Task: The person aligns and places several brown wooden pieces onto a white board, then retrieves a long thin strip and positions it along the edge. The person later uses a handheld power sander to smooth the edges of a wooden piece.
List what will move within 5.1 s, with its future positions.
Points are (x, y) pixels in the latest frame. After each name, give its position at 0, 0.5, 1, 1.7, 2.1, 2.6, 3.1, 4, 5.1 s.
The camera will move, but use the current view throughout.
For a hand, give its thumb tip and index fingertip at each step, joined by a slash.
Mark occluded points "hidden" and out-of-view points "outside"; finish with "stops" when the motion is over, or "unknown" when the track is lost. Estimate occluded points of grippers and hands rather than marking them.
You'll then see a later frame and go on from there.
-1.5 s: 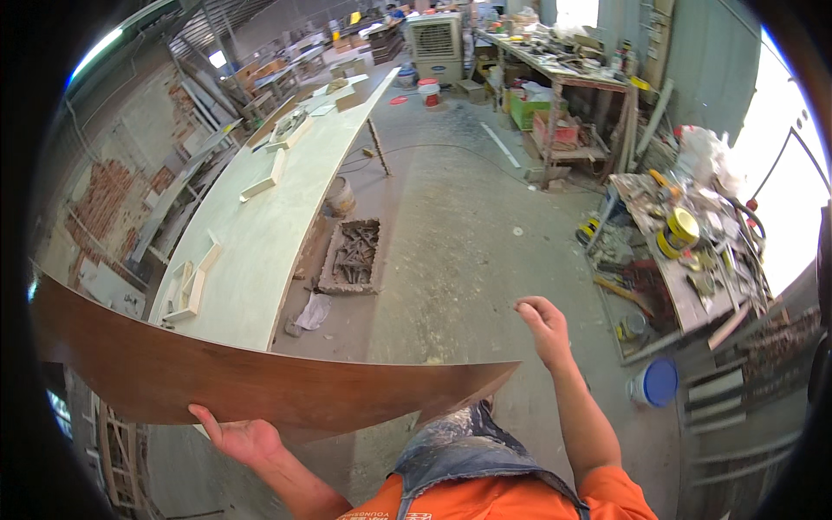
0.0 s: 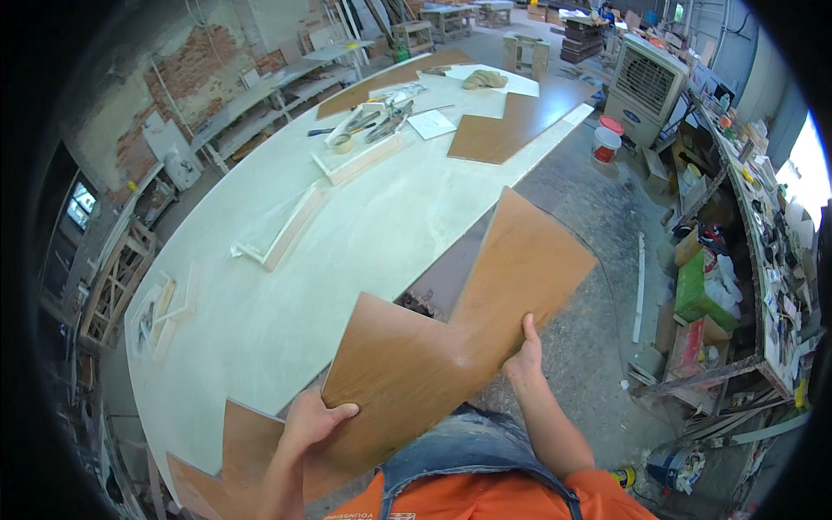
long brown zigzag panel: (383, 383) (375, 325) (391, 349) (389, 327) (398, 328) (383, 344) (367, 340) (367, 302) (356, 284)
left hand: (353, 408)/(338, 397) (343, 321)/(342, 317) (369, 306)/(361, 312) (364, 308)/(355, 312) (326, 315)/(316, 323) (285, 447)/(288, 453) (274, 437)/(278, 443) (254, 450)/(262, 449) (249, 405)/(252, 406)
right hand: (531, 315)/(512, 310) (491, 248)/(483, 256) (519, 242)/(507, 253) (505, 241)/(493, 248) (502, 256)/(499, 266) (551, 227)/(565, 220) (530, 214)/(542, 206) (495, 207)/(511, 197) (481, 204)/(499, 194)

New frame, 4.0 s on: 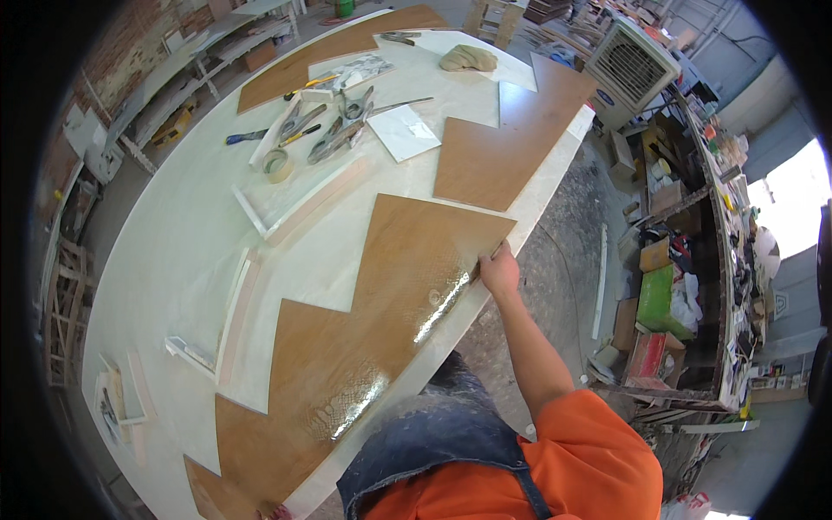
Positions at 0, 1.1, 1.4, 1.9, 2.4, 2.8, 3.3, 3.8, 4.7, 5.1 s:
long brown zigzag panel: (331, 364) (316, 346) (320, 332) (320, 332) (320, 332) (320, 332) (345, 340) (356, 332) (369, 318) (370, 315)
shorter brown zigzag panel: (514, 143) (514, 143) (514, 143) (548, 115) (553, 101) (552, 101) (534, 120) stops
left hand: (252, 508)/(258, 504) (235, 476)/(238, 475) (226, 449)/(221, 450) (424, 209)/(400, 191) (445, 199)/(422, 182) (463, 179)/(441, 161) (314, 350)/(291, 358) (274, 355)/(264, 358) (285, 358)/(273, 362) (288, 354)/(276, 359)
right hand: (484, 256)/(503, 240) (466, 249)/(488, 233) (488, 239)/(509, 229) (539, 164)/(550, 167) (543, 154)/(553, 150) (552, 144)/(560, 142) (514, 221)/(511, 201) (507, 226)/(500, 207) (513, 218)/(519, 199) (515, 218)/(526, 200)

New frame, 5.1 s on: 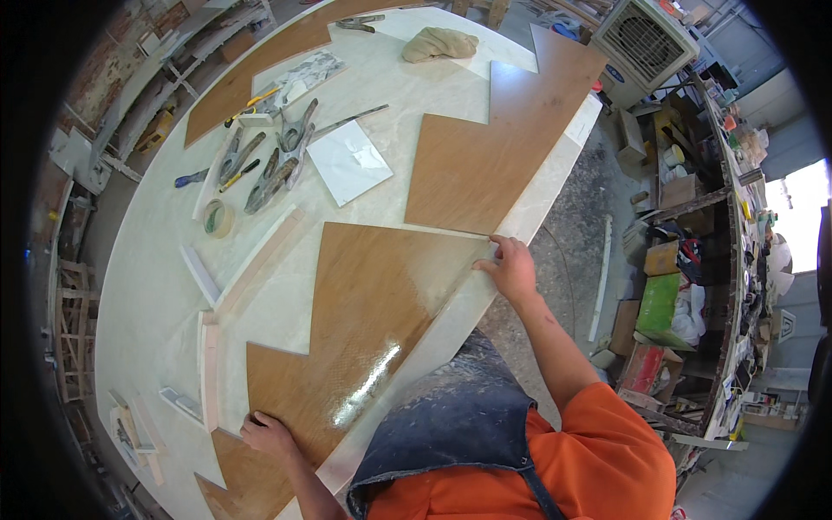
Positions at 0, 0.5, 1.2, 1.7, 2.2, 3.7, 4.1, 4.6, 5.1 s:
long brown zigzag panel: (325, 374) (313, 397) (340, 376) (307, 402) (318, 403) (319, 389) stops
white L-shaped corner piece: (211, 406) (211, 406) (202, 375) (199, 393) stops
left hand: (256, 415)/(248, 417) (237, 421)/(214, 427) (212, 375)/(190, 372) (247, 479)/(241, 487) (239, 480)/(232, 484) (256, 506)/(263, 510) (255, 505)/(263, 506) stops
right hand: (476, 267)/(492, 241) (501, 266)/(514, 239) (511, 249)/(521, 229) (505, 242)/(506, 243) (485, 258)/(499, 239) stops

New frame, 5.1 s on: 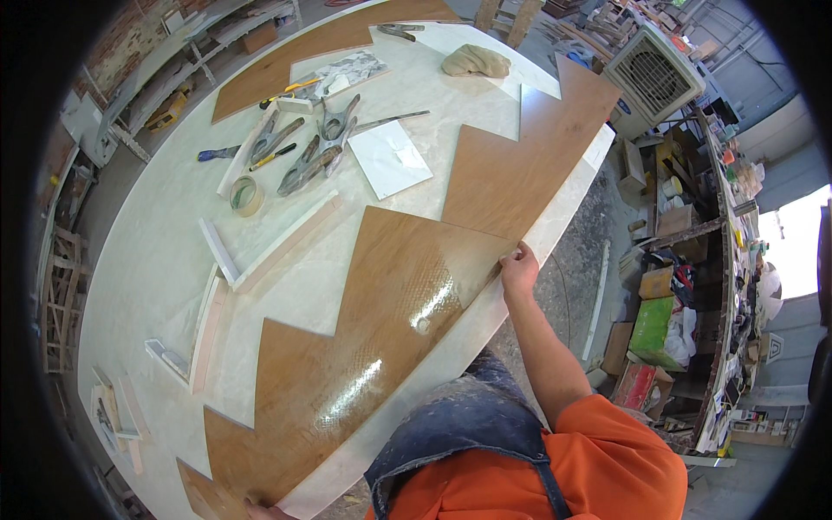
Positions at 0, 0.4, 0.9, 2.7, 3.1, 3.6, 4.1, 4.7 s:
long brown zigzag panel: (333, 377) (331, 376) (345, 359) (341, 361) (335, 361) (359, 346) stops
left hand: (241, 496)/(247, 497) (236, 493)/(242, 493) (236, 431)/(220, 435) (366, 254)/(335, 244) (367, 254)/(336, 244) (447, 240)/(429, 213) (470, 245)/(453, 223) (465, 251)/(450, 232)
right hand: (505, 261)/(517, 242) (503, 261)/(517, 242) (503, 267)/(516, 247) (492, 285)/(502, 257) (493, 284)/(503, 257) (522, 268)/(526, 250) (560, 196)/(560, 182) (544, 112)/(547, 95)

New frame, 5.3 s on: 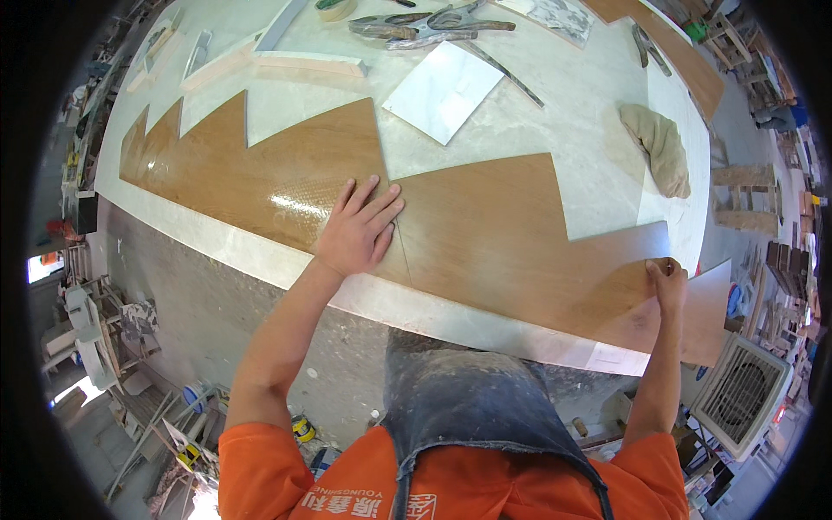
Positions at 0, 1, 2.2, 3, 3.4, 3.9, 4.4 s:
shorter brown zigzag panel: (572, 270) (574, 268) (576, 268) (581, 275) (483, 163) stops
left hand: (388, 227)/(400, 202) (411, 290)/(407, 259) (412, 290)/(411, 263) (408, 286)/(410, 259) (404, 302)/(402, 277) (280, 362)/(268, 346) (238, 360)/(236, 357)
right hand: (649, 264)/(667, 261) (648, 260)/(668, 259) (648, 262)/(663, 261) (645, 259)/(666, 254) (600, 258)/(622, 238) (283, 340)/(283, 317) (197, 341)/(201, 330)

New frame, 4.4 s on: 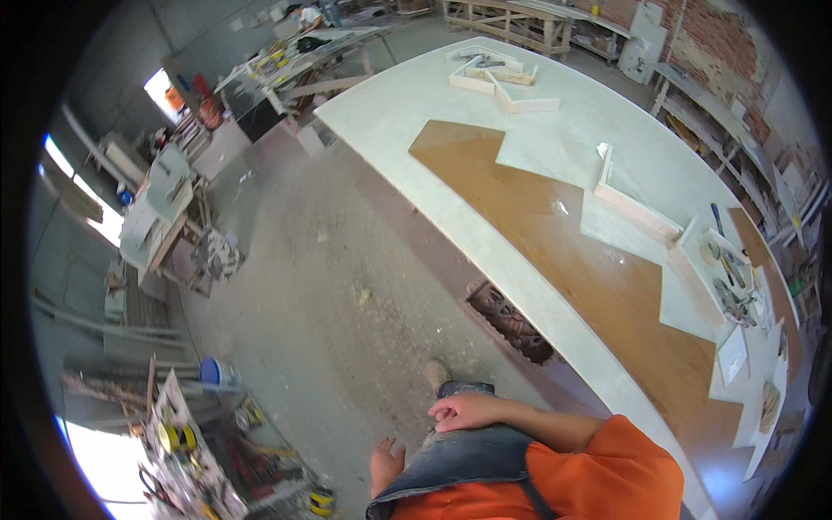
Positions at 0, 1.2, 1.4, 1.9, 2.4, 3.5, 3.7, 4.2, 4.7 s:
long brown zigzag panel: (553, 247) (553, 247) (576, 288) (555, 296) (554, 300) (557, 303) (521, 340) (529, 303) (575, 313)
left hand: (403, 448)/(393, 439) (495, 189)/(492, 171) (497, 186)/(488, 173) (508, 171)/(502, 169) (511, 175)/(505, 173) (502, 175)/(494, 173) (485, 170)/(474, 171) (504, 209)/(497, 190) (479, 220)/(471, 200)
right hand: (440, 428)/(433, 412) (659, 373)/(665, 378) (700, 374)/(707, 380) (731, 425)/(731, 434) (731, 419)/(731, 437) (728, 423)/(730, 435) (720, 406)/(723, 415) (663, 453)/(668, 460) (662, 425)/(666, 441)

